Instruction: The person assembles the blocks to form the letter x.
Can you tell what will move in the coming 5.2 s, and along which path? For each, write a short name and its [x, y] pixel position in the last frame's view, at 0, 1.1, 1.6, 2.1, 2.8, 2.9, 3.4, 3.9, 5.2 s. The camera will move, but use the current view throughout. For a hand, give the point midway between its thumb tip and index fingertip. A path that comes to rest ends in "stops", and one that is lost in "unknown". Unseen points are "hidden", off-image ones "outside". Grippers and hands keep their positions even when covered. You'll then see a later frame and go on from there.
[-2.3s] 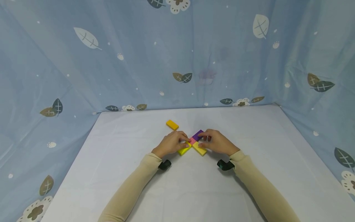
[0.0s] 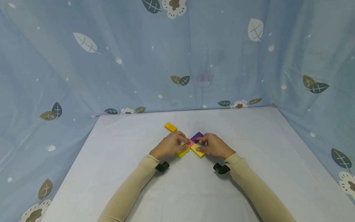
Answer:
left hand: [188, 146] [173, 129] [169, 126] [168, 125] [168, 126] [168, 127] [169, 128] [168, 130] [167, 130]

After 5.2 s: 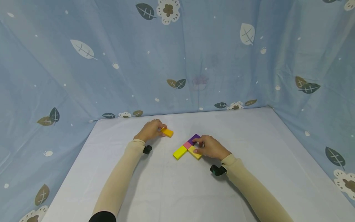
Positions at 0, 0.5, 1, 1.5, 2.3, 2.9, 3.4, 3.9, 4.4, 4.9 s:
orange rectangular block: [167, 132] [168, 132] [170, 132] [171, 133] [173, 134] [174, 135] [176, 136] [177, 137] stops
left hand: [164, 133] [166, 133] [167, 132] [168, 133] [170, 135] [171, 136] [173, 137] [175, 138] stops

